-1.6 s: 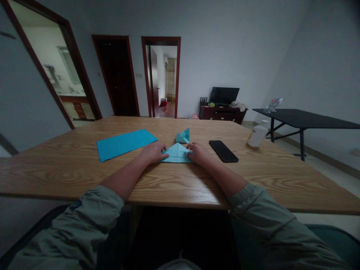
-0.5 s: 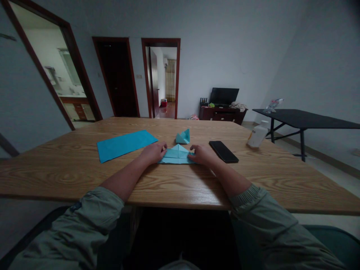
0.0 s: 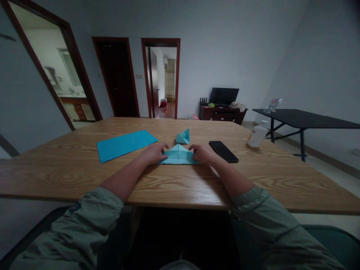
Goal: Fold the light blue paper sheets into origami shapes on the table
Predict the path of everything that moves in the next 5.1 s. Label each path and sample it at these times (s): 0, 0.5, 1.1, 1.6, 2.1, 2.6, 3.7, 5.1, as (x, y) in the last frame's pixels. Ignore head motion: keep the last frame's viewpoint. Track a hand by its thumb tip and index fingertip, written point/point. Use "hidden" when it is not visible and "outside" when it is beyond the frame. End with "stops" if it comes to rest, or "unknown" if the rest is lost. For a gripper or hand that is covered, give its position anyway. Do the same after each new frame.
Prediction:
light blue origami paper: (178, 155) (179, 155) (179, 156) (180, 157) (181, 158) (181, 158) (181, 156) (176, 137)
left hand: (167, 157)/(169, 150) (166, 156)/(165, 151) (164, 154)/(163, 154) (167, 158)/(164, 156) (168, 158)/(165, 156) (170, 160)/(165, 157) (168, 158)/(167, 155) (167, 140)/(169, 139)
right hand: (195, 157)/(189, 151) (194, 156)/(190, 150) (195, 155)/(193, 151) (195, 155)/(194, 153) (191, 157)/(193, 154) (191, 156)/(193, 155) (189, 156)/(192, 155) (192, 139)/(193, 130)

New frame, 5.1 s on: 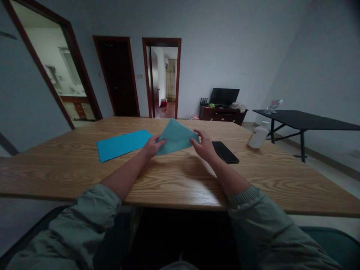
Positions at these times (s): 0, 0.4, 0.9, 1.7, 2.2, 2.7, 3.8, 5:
light blue origami paper: (176, 137) (180, 151) (181, 154) (180, 152) (181, 153) (181, 153) (180, 152) (177, 153)
left hand: (168, 140)/(169, 139) (166, 151)/(167, 144) (169, 163)/(173, 156) (172, 156)/(173, 155) (171, 162)/(173, 155) (167, 153)/(171, 151) (168, 156)/(164, 153) (169, 160)/(166, 158)
right hand: (192, 139)/(193, 131) (194, 148)/(193, 146) (192, 156)/(192, 154) (191, 160)/(186, 155) (194, 159)/(189, 155) (194, 153)/(192, 154) (194, 153)/(196, 154) (181, 162)/(180, 153)

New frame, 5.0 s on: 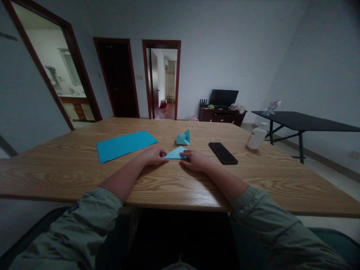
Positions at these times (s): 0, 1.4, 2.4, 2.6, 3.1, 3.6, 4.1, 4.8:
light blue origami paper: (177, 154) (173, 139) (172, 140) (173, 144) (173, 145) (174, 149) (174, 148) (176, 153)
left hand: (168, 161)/(166, 159) (176, 146)/(175, 140) (169, 144)/(170, 136) (166, 144)/(170, 135) (166, 141)/(167, 137) (160, 142)/(167, 141) (168, 146)/(167, 137) (172, 155)/(174, 148)
right hand: (181, 163)/(180, 154) (174, 149)/(173, 136) (173, 147)/(174, 132) (178, 145)/(179, 133) (183, 146)/(179, 136) (185, 148)/(179, 142) (183, 149)/(181, 141) (182, 147)/(181, 146)

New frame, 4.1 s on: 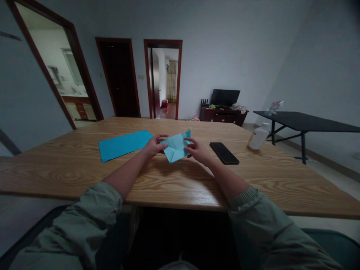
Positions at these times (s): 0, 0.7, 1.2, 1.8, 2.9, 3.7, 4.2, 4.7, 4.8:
light blue origami paper: (175, 148) (177, 153) (177, 152) (177, 145) (178, 141) (178, 147) (176, 151) (176, 150) (177, 148)
left hand: (170, 145)/(168, 137) (173, 154)/(175, 148) (173, 152)/(174, 146) (173, 150)/(171, 140) (173, 152)/(174, 141) (172, 146)/(170, 146) (174, 150)/(175, 148) (173, 148)/(172, 147) (173, 147)/(172, 146)
right hand: (184, 148)/(183, 140) (184, 147)/(182, 145) (182, 150)/(182, 147) (185, 146)/(188, 138) (187, 147)/(183, 142) (186, 144)/(186, 147) (183, 149)/(183, 141) (181, 150)/(183, 151) (182, 148)/(183, 149)

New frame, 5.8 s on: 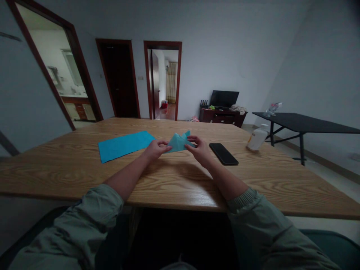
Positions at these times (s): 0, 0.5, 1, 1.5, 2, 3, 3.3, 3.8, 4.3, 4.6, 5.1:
light blue origami paper: (178, 143) (179, 154) (180, 151) (175, 148) (176, 148) (177, 149) (176, 148) (174, 150) (175, 152) (175, 153) (175, 149)
left hand: (172, 148)/(170, 146) (175, 152)/(174, 146) (176, 153)/(175, 143) (175, 147)/(175, 150) (178, 153)/(175, 144) (171, 146)/(173, 141) (176, 148)/(174, 141) (171, 147)/(173, 142) (170, 142)/(175, 140) (173, 148)/(172, 139) (174, 148)/(171, 136)
right hand: (185, 145)/(187, 139) (180, 151)/(179, 148) (182, 147)/(180, 149) (180, 149)/(182, 141) (175, 155)/(175, 142) (184, 148)/(178, 140) (180, 149)/(178, 142) (182, 151)/(178, 144) (181, 150)/(176, 142) (180, 153)/(176, 141) (179, 151)/(177, 147)

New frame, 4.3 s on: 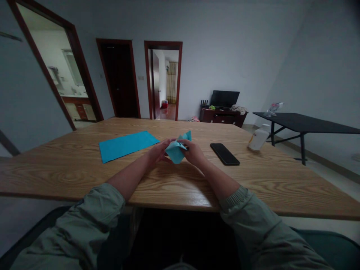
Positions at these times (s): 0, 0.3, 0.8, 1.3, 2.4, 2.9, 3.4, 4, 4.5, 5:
light blue origami paper: (176, 151) (176, 153) (176, 149) (177, 148) (176, 154) (176, 156) (180, 159) stops
left hand: (171, 142)/(176, 140) (175, 148)/(174, 139) (175, 148)/(172, 136) (178, 154)/(177, 150) (175, 153)/(176, 150) (166, 155)/(170, 154) (173, 166)/(176, 158) (170, 164)/(176, 159) (171, 167)/(180, 157) (172, 169)/(184, 159)
right hand: (182, 150)/(177, 142) (182, 153)/(177, 141) (180, 151)/(178, 147) (180, 151)/(180, 151) (179, 152)/(178, 150) (186, 153)/(184, 150) (184, 154)/(182, 148) (188, 158)/(184, 151) stops

